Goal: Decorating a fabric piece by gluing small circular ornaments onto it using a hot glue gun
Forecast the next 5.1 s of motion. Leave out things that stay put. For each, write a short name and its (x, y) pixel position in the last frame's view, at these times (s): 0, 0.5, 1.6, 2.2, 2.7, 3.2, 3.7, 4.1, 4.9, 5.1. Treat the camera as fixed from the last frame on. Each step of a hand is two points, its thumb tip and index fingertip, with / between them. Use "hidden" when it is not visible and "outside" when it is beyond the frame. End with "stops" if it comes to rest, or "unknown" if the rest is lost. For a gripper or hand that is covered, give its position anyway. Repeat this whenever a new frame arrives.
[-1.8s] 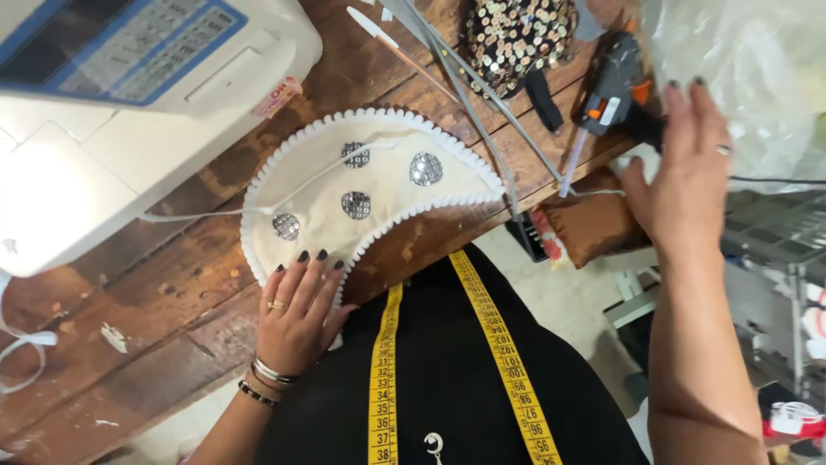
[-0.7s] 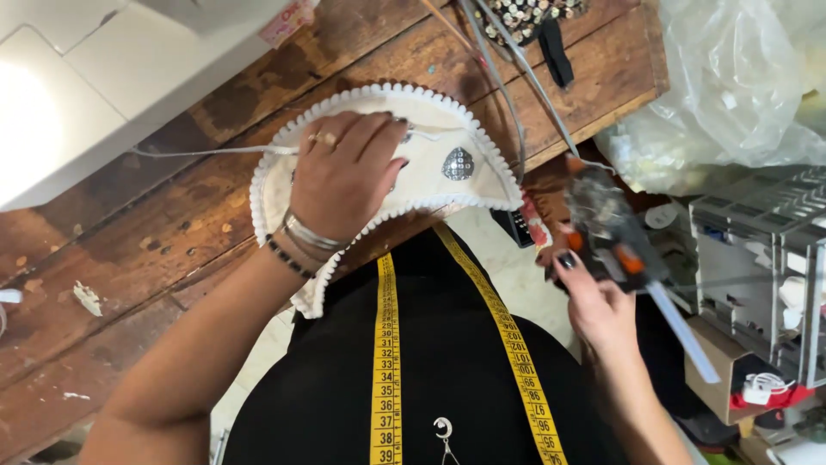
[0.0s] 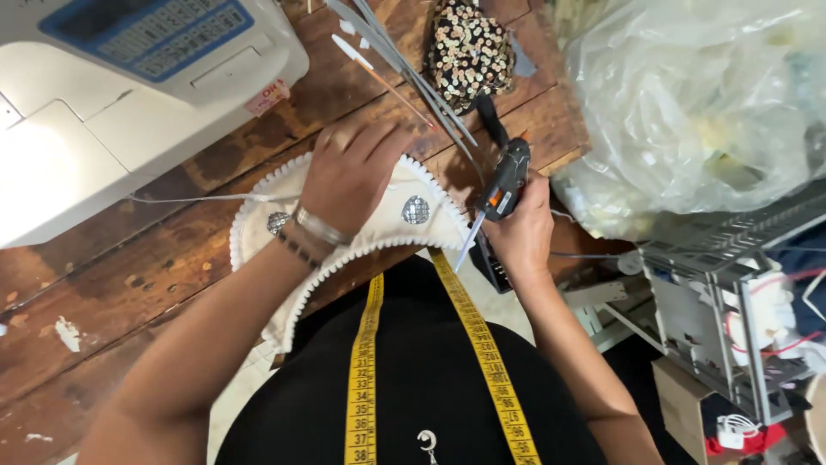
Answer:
black hot glue gun: (506, 178) (626, 46) (659, 91) (494, 170) (500, 167) (596, 96) (611, 155) (585, 184) (561, 207) (563, 183)
cream crescent fabric piece with pom-pom trim: (387, 213) (387, 213) (387, 213) (342, 201) (360, 209) (442, 165) (498, 146) (456, 129) (459, 149) (459, 149)
bunch of grey strips: (410, 75) (530, 46) (584, 18) (461, 29) stops
orange pen with white cap: (381, 79) (381, 79) (381, 79) (381, 79) (381, 79) (381, 79) (381, 79) (381, 79) (344, 29) (326, 7)
knife with wooden handle: (381, 46) (381, 46) (381, 46) (381, 46) (381, 46) (381, 46) (381, 46) (381, 46) (384, 24) (391, 14)
left hand: (403, 144)/(412, 131) (485, 50)/(514, 33) (560, 1)/(560, 11) (402, 248)/(396, 232) (437, 243)/(445, 222) (525, 193)/(530, 167) (498, 119)/(509, 110) (503, 119)/(510, 110) (418, 60)/(429, 52) (409, 5)/(418, 2)
right hand: (479, 204)/(522, 178) (605, 82)/(640, 50) (627, 109)/(623, 110) (479, 202)/(492, 173) (480, 200)/(496, 170) (561, 134)/(590, 102) (597, 183)/(602, 165) (568, 197)/(578, 178) (565, 190)/(549, 189) (574, 172)/(561, 171)

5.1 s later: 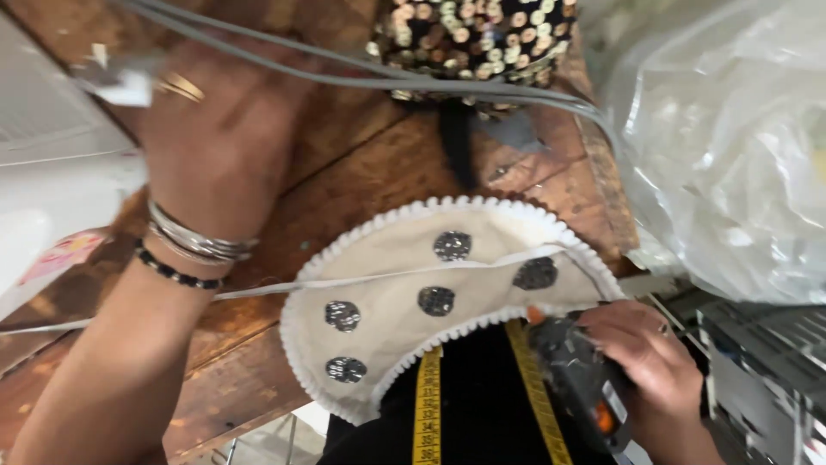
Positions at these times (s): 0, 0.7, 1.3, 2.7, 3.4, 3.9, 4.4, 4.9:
black hot glue gun: (581, 381) (660, 294) (606, 363) (552, 288) (576, 297) (591, 306) (601, 316) (607, 322)
cream crescent fabric piece with pom-pom trim: (426, 278) (442, 245) (459, 254) (429, 247) stops
orange pen with white cap: (129, 88) (196, 35) stops
knife with wooden handle: (248, 97) (291, 25) stops
left hand: (285, 73)/(307, 64) (537, 303)/(549, 239) (493, 340)/(499, 262) (489, 319)/(489, 240) stops
right hand: (604, 356)/(584, 336) (600, 289)/(664, 271) (593, 390)/(626, 331) (540, 308)/(578, 282) (571, 317)/(603, 289) (587, 338)/(614, 303) (595, 347)/(622, 313) (602, 346)/(630, 319)

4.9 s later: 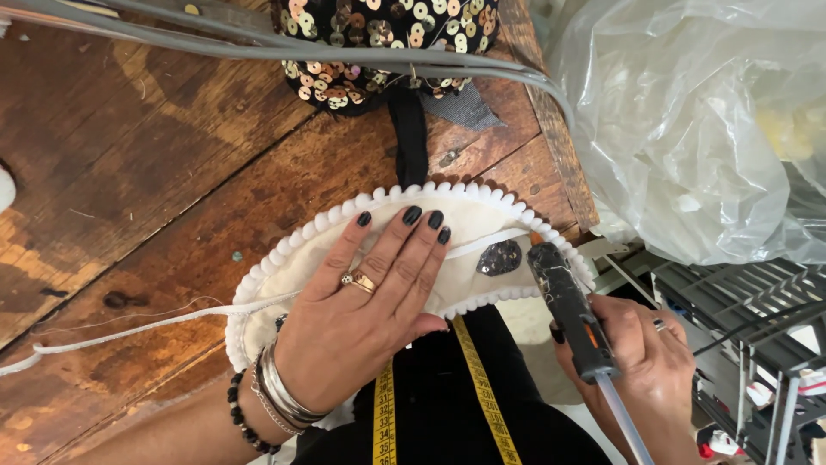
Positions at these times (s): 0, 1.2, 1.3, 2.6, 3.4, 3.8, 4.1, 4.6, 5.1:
black hot glue gun: (569, 310) (512, 281) (510, 279) (443, 280) (629, 280) (524, 166) (527, 161) (544, 164) (544, 164)
cream crescent fabric piece with pom-pom trim: (385, 252) (356, 251) (351, 253) (326, 251) (345, 259) (322, 286) (312, 277) (357, 279) (376, 273)
white cord: (232, 310) (232, 310) (232, 310) (232, 310) (232, 310) (232, 310) (201, 322) (186, 319) (194, 322)
left hand: (453, 326)/(445, 241) (440, 329)/(432, 247) (438, 336)/(431, 250) (392, 330)/(380, 268) (342, 301)/(377, 261) (326, 327)/(350, 287) (392, 296)/(403, 281) (415, 277)/(427, 278) (466, 255)/(443, 265)
right hand: (565, 334)/(591, 305) (517, 298)/(534, 271) (519, 301)/(531, 270) (446, 300)/(452, 261) (574, 313)/(587, 272) (573, 217)/(566, 161) (593, 191)/(561, 144) (558, 320)/(600, 335) (510, 290)/(502, 289)

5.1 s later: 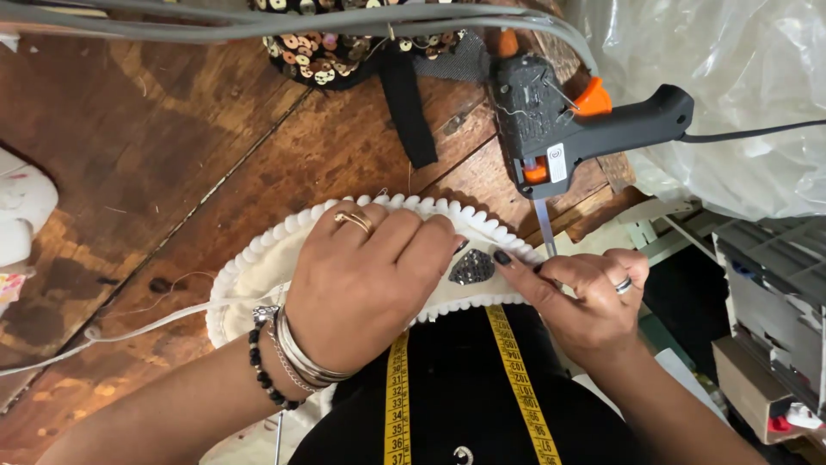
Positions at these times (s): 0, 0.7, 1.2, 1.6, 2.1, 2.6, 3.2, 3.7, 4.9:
cream crescent fabric piece with pom-pom trim: (372, 252) (367, 245) (366, 245) (357, 247) (354, 246) (355, 243) (352, 245) (342, 247) (334, 251)
white cord: (219, 304) (223, 300) (228, 301) (222, 302) (216, 300) (222, 297) (209, 297) (197, 300) (189, 298)
left hand: (455, 229)/(432, 241) (430, 224)/(453, 217) (446, 211)/(425, 251) (451, 209)/(424, 239) (441, 209)/(424, 236) (456, 200)/(426, 230) (454, 221)/(414, 242) (429, 217)/(401, 227) (398, 210)/(365, 234)
right hand: (517, 262)/(508, 262) (531, 254)/(500, 246) (501, 261)/(499, 239) (510, 281)/(515, 276) (482, 310)/(498, 260) (504, 363)/(516, 303) (488, 310)/(493, 302) (455, 281)/(467, 233) (439, 290)/(442, 220)

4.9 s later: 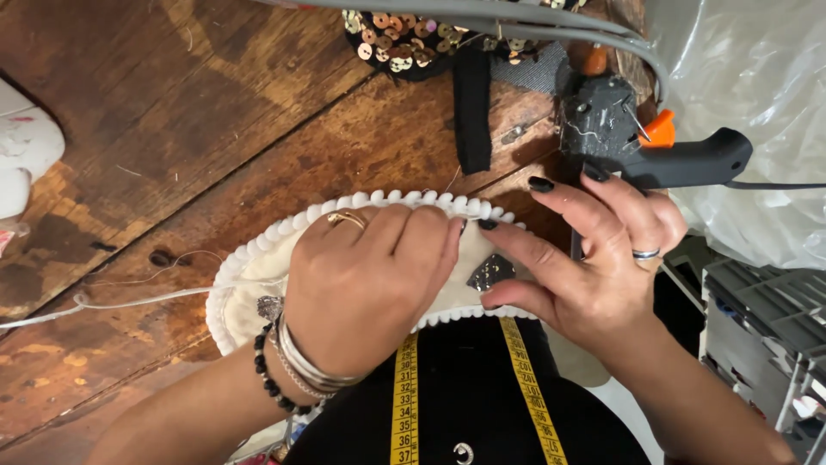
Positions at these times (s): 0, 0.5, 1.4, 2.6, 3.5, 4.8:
cream crescent fabric piece with pom-pom trim: (381, 252) (363, 255) (416, 278) (400, 279) (398, 272) (383, 288)
white cord: (226, 287) (210, 290) (176, 296) (155, 295) (158, 294) (146, 299)
left hand: (460, 219)/(419, 240) (445, 209)/(409, 237) (409, 207)/(381, 228) (386, 208)/(354, 239) (391, 207)/(344, 242) (374, 216)/(345, 235)
right hand: (484, 306)/(493, 233) (494, 347)/(518, 286) (450, 335)/(468, 255) (451, 360)/(461, 268) (439, 353)/(463, 264) (399, 329)/(418, 241)

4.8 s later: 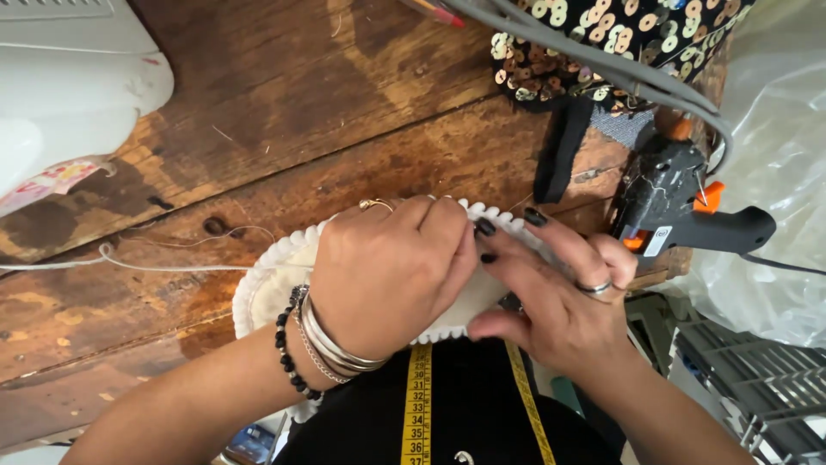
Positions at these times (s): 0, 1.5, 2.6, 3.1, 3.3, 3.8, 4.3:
cream crescent fabric piece with pom-pom trim: (462, 297) (435, 285) (422, 282) stops
white cord: (239, 267) (217, 264) (213, 252) (219, 253) (215, 257) (228, 262) (354, 256)
left hand: (470, 229)/(437, 241) (410, 255)/(400, 247) (390, 225)/(378, 234) (393, 230)/(385, 228) (399, 231)/(387, 225) (399, 237)/(373, 217) (396, 254)/(357, 232)
right hand: (474, 338)/(492, 259) (487, 334)/(505, 285) (450, 342)/(463, 262) (475, 334)/(488, 263) (479, 349)/(493, 284) (480, 351)/(495, 287) (505, 329)/(531, 273)

